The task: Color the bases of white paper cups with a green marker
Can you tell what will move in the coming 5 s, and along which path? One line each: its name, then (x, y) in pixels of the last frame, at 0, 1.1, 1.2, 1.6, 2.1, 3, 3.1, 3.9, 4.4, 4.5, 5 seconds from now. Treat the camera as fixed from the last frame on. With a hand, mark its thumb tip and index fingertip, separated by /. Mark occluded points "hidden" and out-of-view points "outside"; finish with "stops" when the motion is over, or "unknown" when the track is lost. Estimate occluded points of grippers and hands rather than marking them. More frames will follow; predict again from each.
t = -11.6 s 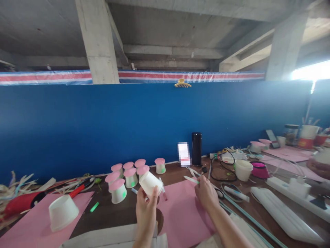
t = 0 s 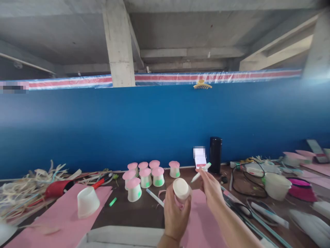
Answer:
white marker with green end: (201, 172) (199, 185) stops
left hand: (186, 196)/(176, 182) (187, 197)/(177, 183) (187, 197)/(177, 183) (189, 198)/(179, 183) (189, 199)/(179, 183) (190, 199)/(180, 182) (190, 198)/(180, 182) (192, 199)/(182, 182) stops
right hand: (199, 169)/(197, 171) (196, 186)/(193, 195) (196, 186)/(193, 194) (195, 187)/(193, 197) stops

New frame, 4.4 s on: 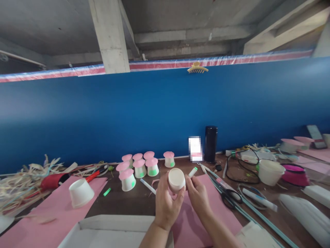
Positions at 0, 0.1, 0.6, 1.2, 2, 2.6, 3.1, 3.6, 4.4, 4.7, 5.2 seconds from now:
white marker with green end: (192, 174) (192, 173) (192, 174) (193, 173) (207, 145) outside (327, 189) (249, 214) (192, 232) (193, 223) (203, 214)
left hand: (181, 188)/(173, 173) (182, 188)/(174, 173) (182, 188)/(174, 172) (182, 188)/(174, 172) (180, 188)/(170, 173) (184, 191)/(175, 180) (182, 190)/(172, 179) (177, 187)/(167, 173) stops
right hand: (186, 176)/(186, 186) (186, 176)/(186, 186) (187, 176)/(186, 185) (188, 175)/(187, 185) (204, 143)/(199, 147) outside (323, 187)/(292, 187) unknown

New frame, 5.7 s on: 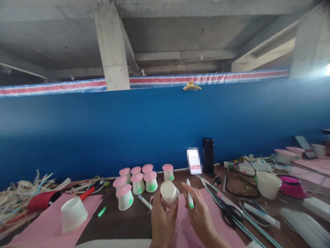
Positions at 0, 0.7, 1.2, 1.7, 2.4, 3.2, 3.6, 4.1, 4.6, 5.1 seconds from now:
white paper cup: (169, 193) (168, 193) (170, 191) (171, 191) (181, 188) (166, 186) (167, 189) (173, 191) stops
white marker with green end: (190, 194) (200, 199) (202, 205) (200, 201) (203, 199) (201, 207) (196, 214) (197, 211) (196, 207) (197, 206)
left hand: (176, 198)/(166, 186) (175, 196)/(166, 187) (170, 193)/(166, 184) (171, 192)/(169, 186) (165, 189)/(173, 191) (161, 192)/(161, 195) (164, 194)/(163, 196) (171, 197)/(169, 199) (174, 200)/(173, 199) (173, 199)/(174, 197)
right hand: (188, 197)/(183, 185) (195, 200)/(191, 187) (195, 201)/(192, 191) (190, 193)/(190, 194) (190, 194)/(193, 190) (191, 200)/(189, 190) (188, 207)/(183, 195) stops

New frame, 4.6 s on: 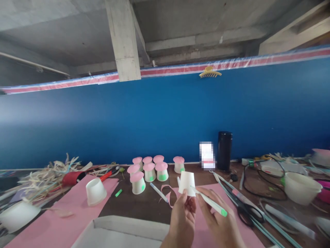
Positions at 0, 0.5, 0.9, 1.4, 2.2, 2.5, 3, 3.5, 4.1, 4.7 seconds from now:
left hand: (186, 191)/(185, 190) (185, 191)/(186, 189) (187, 191)/(188, 191) (188, 191)/(190, 190) (188, 191)/(190, 191) (189, 191)/(191, 191) (189, 192)/(192, 189) (189, 191)/(193, 191) (193, 191)/(199, 196) (194, 191)/(199, 197)

